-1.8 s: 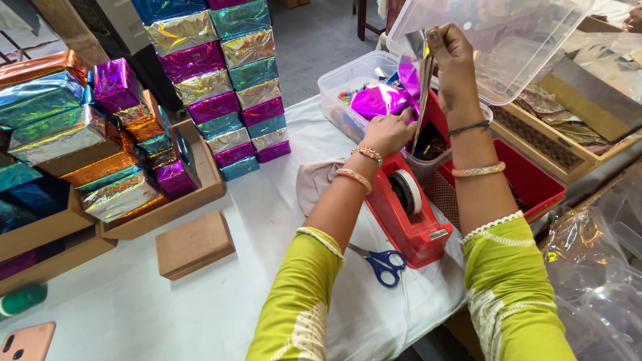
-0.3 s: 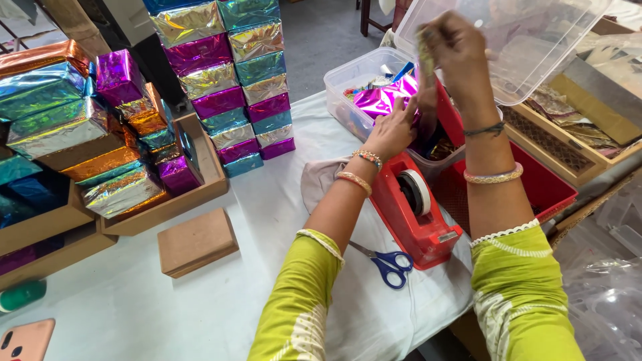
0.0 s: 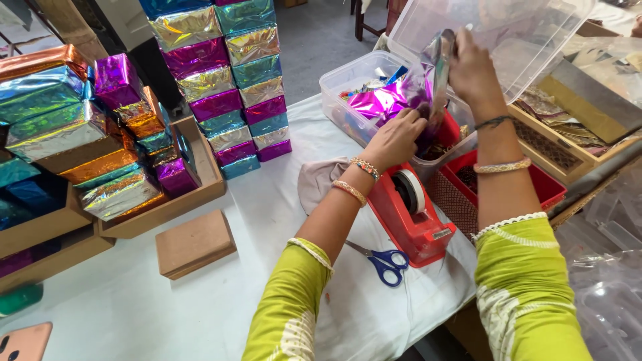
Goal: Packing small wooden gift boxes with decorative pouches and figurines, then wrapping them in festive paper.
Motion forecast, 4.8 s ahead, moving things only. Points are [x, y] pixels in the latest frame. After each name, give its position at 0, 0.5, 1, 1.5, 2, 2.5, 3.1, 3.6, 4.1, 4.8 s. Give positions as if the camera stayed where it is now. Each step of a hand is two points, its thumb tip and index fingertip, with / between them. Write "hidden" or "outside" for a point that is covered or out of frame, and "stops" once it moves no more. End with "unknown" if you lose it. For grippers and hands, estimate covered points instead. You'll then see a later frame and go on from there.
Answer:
purple and silver foil wrapping sheet: [426, 85] [409, 85] [425, 89] [438, 123] [438, 123] [423, 83] [265, 200] [133, 300] outside [182, 284]
red velvet pouch with gold brooch: [447, 128] [437, 122] [446, 114] [407, 67] [403, 135] stops
left hand: [415, 140]/[421, 124] [422, 126]/[417, 122] [430, 137]/[432, 126] [430, 156]/[431, 147] [441, 130]/[427, 132] [344, 68]/[354, 59] [220, 171]/[215, 167] [85, 246]/[68, 243] [104, 293]/[93, 279] [120, 264]/[116, 245]
right hand: [446, 52]/[448, 50] [424, 126]/[423, 81] [444, 91]/[444, 87] [428, 61]/[420, 59] [427, 103]/[417, 101] [437, 97]/[432, 96] [327, 88]/[307, 90] [170, 309]/[112, 218] [221, 325]/[174, 302] [213, 239]/[217, 245]

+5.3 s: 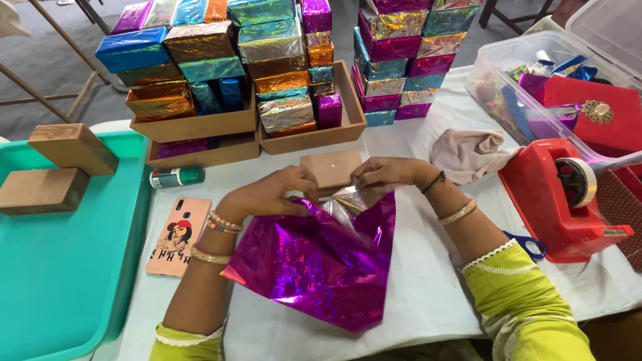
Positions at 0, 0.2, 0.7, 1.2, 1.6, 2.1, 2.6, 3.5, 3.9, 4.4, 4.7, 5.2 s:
purple and silver foil wrapping sheet: [319, 256] [325, 258] [318, 234] [304, 214] [321, 186] [350, 227] [335, 222] [335, 222] [334, 219] [353, 218] stops
small plain wooden box: [332, 168] [332, 168] [329, 166] [373, 167] [394, 107] [320, 149] [337, 143] [324, 193] [331, 191] [346, 189] stops
left hand: [303, 217]/[317, 193] [310, 213]/[315, 203] [311, 198]/[313, 181] [300, 183]/[306, 181] [331, 196]/[308, 168] [329, 194]/[337, 174] [289, 159]/[298, 160] [305, 209]/[312, 164] [307, 220]/[324, 167] [322, 219]/[335, 167] [333, 222]/[339, 166] [312, 160]/[316, 133]
right hand: [358, 187]/[361, 193] [364, 184]/[368, 190] [340, 174]/[343, 153] [367, 167]/[364, 146] [409, 108]/[412, 89] [347, 138]/[347, 128] [349, 150]/[357, 127] [348, 212]/[326, 190] [371, 163]/[378, 143] [372, 151]/[368, 129] [378, 152]/[375, 131] [379, 153]/[367, 131]

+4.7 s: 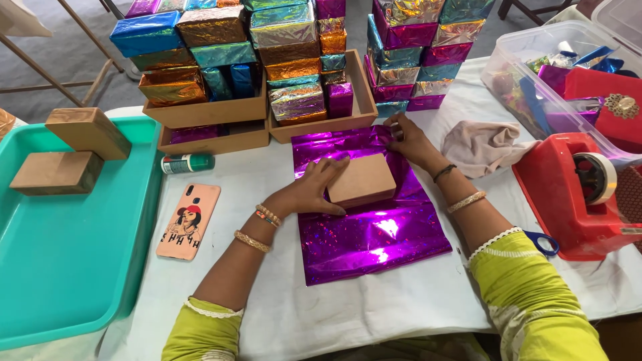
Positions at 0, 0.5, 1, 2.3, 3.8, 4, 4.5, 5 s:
small plain wooden box: [361, 180] [357, 181] [357, 181] [367, 191] [373, 185] [375, 188] [378, 189] [369, 191]
left hand: [341, 213]/[348, 158] [322, 150]/[326, 123] [337, 147]/[335, 142] [340, 201]/[332, 196] [364, 204]/[383, 185] [368, 203]/[379, 181] [362, 196]/[361, 183] [362, 199]/[359, 175]
right hand: [388, 144]/[386, 123] [390, 146]/[378, 123] [401, 153]/[388, 133] [391, 208]/[379, 172] [385, 167]/[383, 153] [382, 170]/[383, 157] [382, 175]/[379, 166] [384, 191]/[383, 187]

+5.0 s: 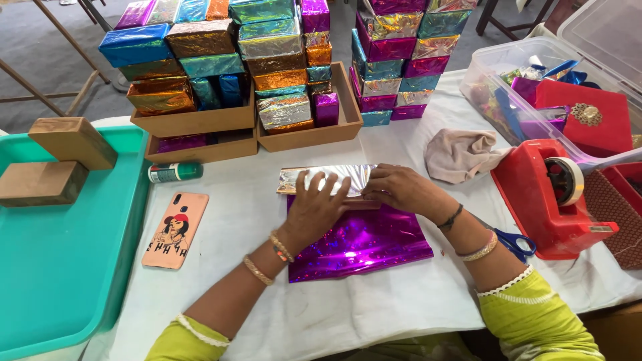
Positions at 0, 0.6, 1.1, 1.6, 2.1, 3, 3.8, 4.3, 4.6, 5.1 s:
small plain wooden box: [356, 198] [347, 199] [349, 198] [344, 191] [347, 193] [348, 197] [360, 206] stops
left hand: [349, 204]/[346, 181] [325, 208]/[325, 198] [311, 195]/[312, 184] [310, 176]/[308, 172] [309, 169]/[307, 163] [312, 167]/[310, 162] [334, 224]/[334, 214] [340, 220]/[344, 211] stops
right hand: [370, 197]/[369, 193] [373, 206]/[372, 195] [374, 207]/[372, 190] [347, 212]/[344, 168] [361, 217]/[347, 177] [365, 217]/[349, 181] [397, 185]/[394, 176] [396, 200]/[394, 194] [408, 211]/[412, 198] [390, 207]/[386, 197]

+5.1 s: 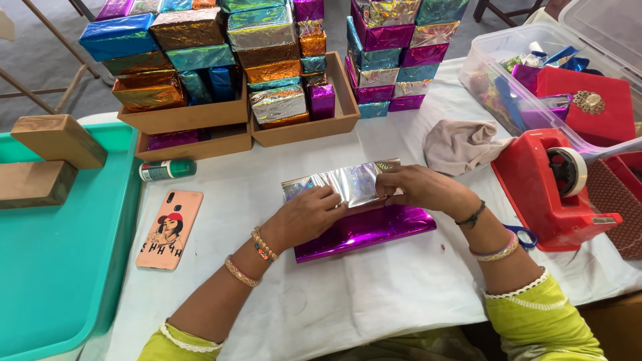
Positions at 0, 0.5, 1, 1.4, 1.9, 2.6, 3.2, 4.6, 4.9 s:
purple and silver foil wrapping sheet: [357, 209] [356, 205] [352, 202] [342, 203] [346, 195] [348, 187] stops
small plain wooden box: [361, 205] [361, 201] [348, 204] hidden hidden hidden hidden hidden hidden
left hand: [335, 216]/[342, 207] [329, 212]/[339, 205] [320, 239]/[308, 215] [334, 263]/[334, 231] [318, 214]/[313, 204] [343, 213]/[345, 178] [338, 197]/[333, 192] [334, 172]/[324, 169] [333, 170]/[325, 160]
right hand: [389, 201]/[385, 191] [382, 202]/[374, 192] [381, 199]/[365, 193] [383, 196]/[365, 189] [372, 226]/[367, 192] [369, 231]/[371, 197] [367, 232]/[371, 196] [399, 203]/[370, 193] [397, 192]/[390, 176]

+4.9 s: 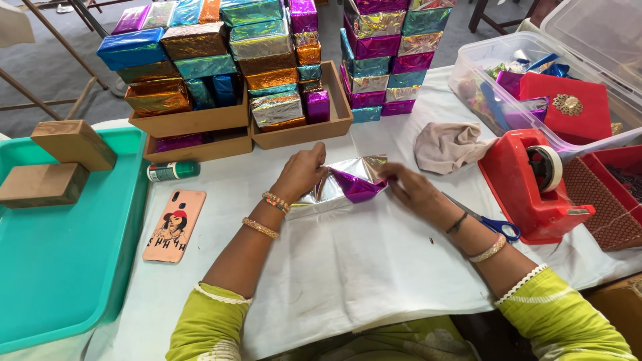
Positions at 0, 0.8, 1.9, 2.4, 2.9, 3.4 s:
left hand: [327, 169]/[319, 159] [328, 170]/[321, 163] [329, 170]/[323, 162] [330, 172]/[324, 161] [326, 171]/[322, 162] [314, 174]/[309, 163]
right hand: [388, 189]/[381, 174] [396, 180]/[392, 175] [401, 167]/[403, 159] [403, 170]/[404, 161] [346, 174]/[338, 164] [342, 168]/[337, 164]

